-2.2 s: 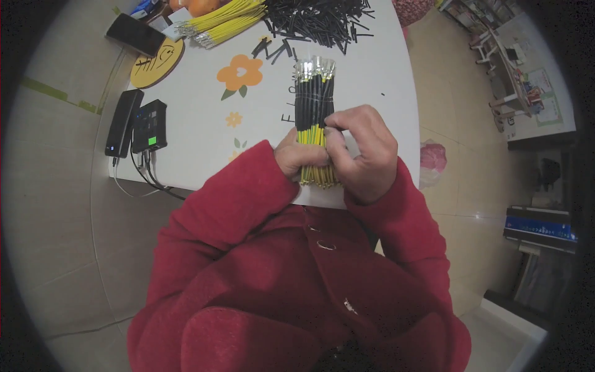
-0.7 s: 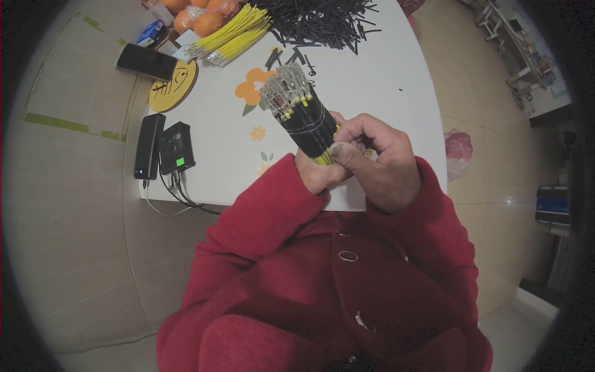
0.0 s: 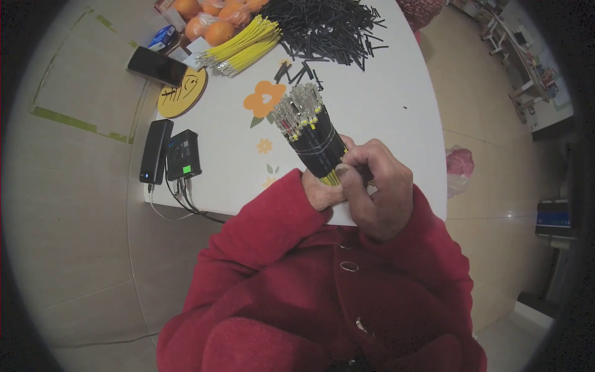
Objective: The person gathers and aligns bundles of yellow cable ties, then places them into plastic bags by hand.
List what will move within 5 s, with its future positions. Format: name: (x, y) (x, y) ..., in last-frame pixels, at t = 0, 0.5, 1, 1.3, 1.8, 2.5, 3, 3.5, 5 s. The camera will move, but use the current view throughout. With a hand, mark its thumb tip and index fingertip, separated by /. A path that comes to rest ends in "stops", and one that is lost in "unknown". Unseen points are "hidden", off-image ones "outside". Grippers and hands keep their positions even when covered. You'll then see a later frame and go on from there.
bundle of yellow wires with black sleeves: (322, 154) (320, 150) (317, 149) (322, 156) (324, 157) (330, 154) (329, 149) (331, 145) (319, 152)
left hand: (369, 187)/(352, 152) (370, 183)/(362, 162) (359, 170)/(353, 158) (359, 180)/(350, 151) (371, 185)/(357, 163) (354, 200)/(375, 163) (358, 186)/(362, 174) (352, 192)/(363, 172) (351, 179)/(361, 141)
right hand: (346, 166)/(347, 171) (347, 164)/(348, 158) (353, 174)/(336, 160) (346, 177)/(338, 170) (345, 175)/(344, 175) (354, 169)/(353, 145) (368, 174)/(345, 172) (360, 166)/(348, 162) (343, 177)/(340, 171)

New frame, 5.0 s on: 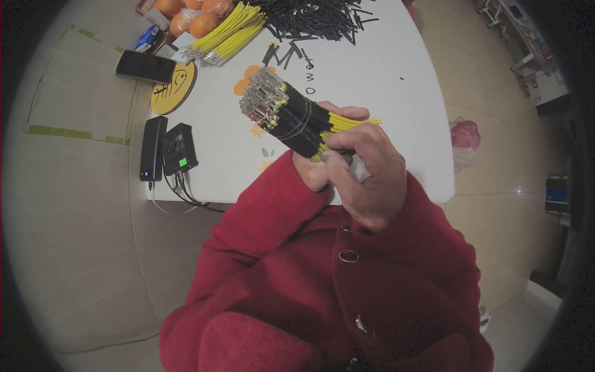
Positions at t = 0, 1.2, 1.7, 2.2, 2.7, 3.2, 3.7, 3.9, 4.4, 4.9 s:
bundle of yellow wires with black sleeves: (308, 128) (313, 127) (320, 136) (321, 140) (324, 138) (324, 135) (322, 132) (328, 139) (345, 148) (347, 146)
left hand: (345, 154)/(352, 113) (373, 172)/(361, 129) (374, 166)/(348, 157) unknown
right hand: (336, 153)/(331, 146) (343, 153)/(340, 147) (347, 156)/(348, 160) (347, 155)/(345, 156) (350, 155)/(347, 157) (347, 151)/(346, 154) (349, 152)/(345, 146) (358, 153)/(355, 134) (349, 128)/(349, 75) (352, 125)/(352, 76)

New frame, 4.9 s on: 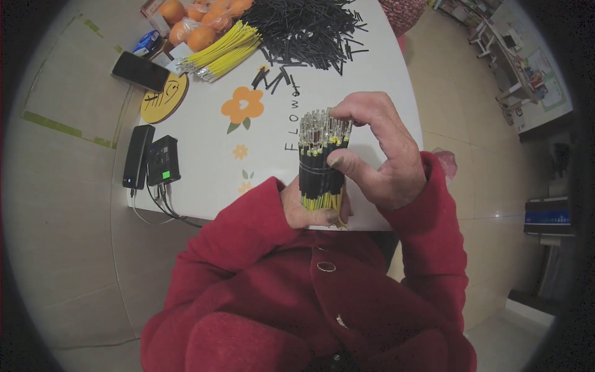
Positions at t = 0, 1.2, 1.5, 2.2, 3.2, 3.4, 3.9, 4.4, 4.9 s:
bundle of yellow wires with black sleeves: (323, 177) (323, 178) (322, 177) (317, 166) (300, 211) (312, 237) (322, 252) (339, 210) (326, 188)
left hand: (339, 215)/(346, 209) (346, 222)/(346, 220) (332, 218)/(343, 215) (321, 202)/(347, 188) (278, 236)/(314, 233) (289, 256)/(325, 257) (303, 280)/(337, 277) (352, 238)/(359, 230) (359, 214)/(356, 200)
right hand: (328, 161)/(333, 115) (332, 156)/(329, 117) (331, 171)/(333, 111) (335, 186)/(358, 109) (358, 211)/(356, 196) (360, 210)/(361, 202) (350, 238)/(362, 193) (351, 200)/(357, 174) (349, 202)/(345, 195)

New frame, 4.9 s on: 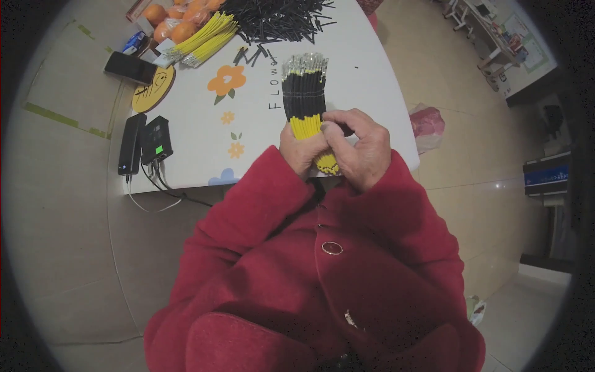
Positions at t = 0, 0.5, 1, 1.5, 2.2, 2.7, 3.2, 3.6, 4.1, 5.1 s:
bundle of yellow wires with black sleeves: (306, 116) (293, 119) (296, 120) (292, 119) (290, 120) (293, 126) (303, 133) (304, 137) (329, 141) (442, 113)
left hand: (343, 138)/(338, 126) (338, 134)/(323, 127) (333, 144)/(332, 131) (328, 144)/(332, 130) (296, 136)/(312, 135) (288, 141)/(312, 128) (301, 152)/(308, 168) (298, 151)/(316, 166) (326, 151)/(355, 151) (437, 140)/(434, 132)
right hand: (330, 125)/(325, 122) (313, 128)/(313, 130) (315, 131)/(319, 136) (312, 125)/(315, 130) (325, 118)/(321, 120) (321, 120)/(319, 119) (298, 127)/(310, 108) (307, 121)/(311, 108) (347, 118)/(327, 115) (460, 113)/(438, 96)

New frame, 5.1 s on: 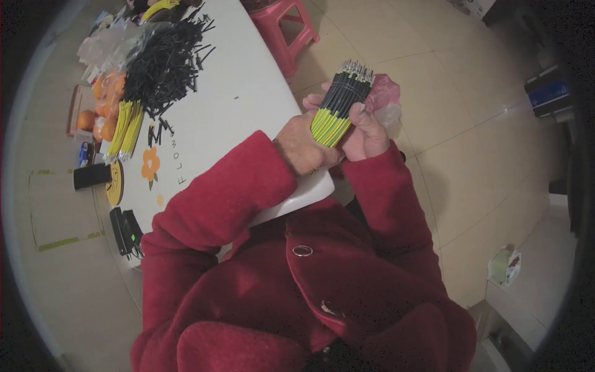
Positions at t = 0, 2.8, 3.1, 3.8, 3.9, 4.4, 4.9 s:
bundle of yellow wires with black sleeves: (335, 113) (311, 130) (341, 148) (290, 135) (297, 128) (331, 103) (324, 112)
red and white plastic bag: (383, 100) (345, 133) (362, 119) (342, 126) (339, 128) (317, 132) (330, 137)
left hand: (339, 154)/(337, 140) (341, 131)/(342, 128) (337, 128)/(335, 131) (291, 124)/(297, 122) (328, 130)/(336, 127) (324, 106)/(322, 105) (316, 113)/(318, 115)
right hand: (355, 105)/(325, 89) (377, 133)/(373, 133) (380, 119)/(376, 116) (357, 121)/(359, 109) (352, 122)/(361, 113) (338, 126)/(335, 122) (372, 140)/(370, 136)

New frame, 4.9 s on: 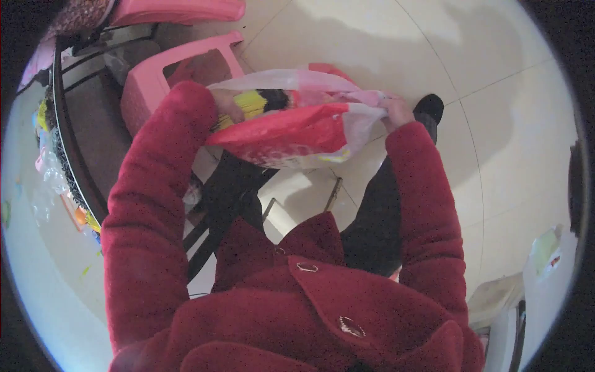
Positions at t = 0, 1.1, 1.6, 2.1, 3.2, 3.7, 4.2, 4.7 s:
bundle of yellow wires with black sleeves: (258, 102) (286, 131) (281, 126) (277, 122) (302, 132) (321, 156) hidden hidden
red and white plastic bag: (297, 116) (301, 119) (294, 127) (283, 135) (285, 133) (295, 133) (286, 142) (285, 155)
left hand: (238, 122)/(253, 109) (287, 111)/(298, 90) (268, 116)/(258, 116) (290, 113)/(298, 93) (310, 144)/(302, 137) (358, 120)/(369, 118) (309, 87)/(312, 62) (345, 124)/(347, 113)
right hand: (371, 107)/(366, 99) (339, 103)/(326, 78) (344, 120)/(336, 119) (301, 138)/(300, 113) (359, 102)/(353, 105) (362, 109)/(350, 102) (347, 88)/(337, 96) (301, 162)/(297, 144)

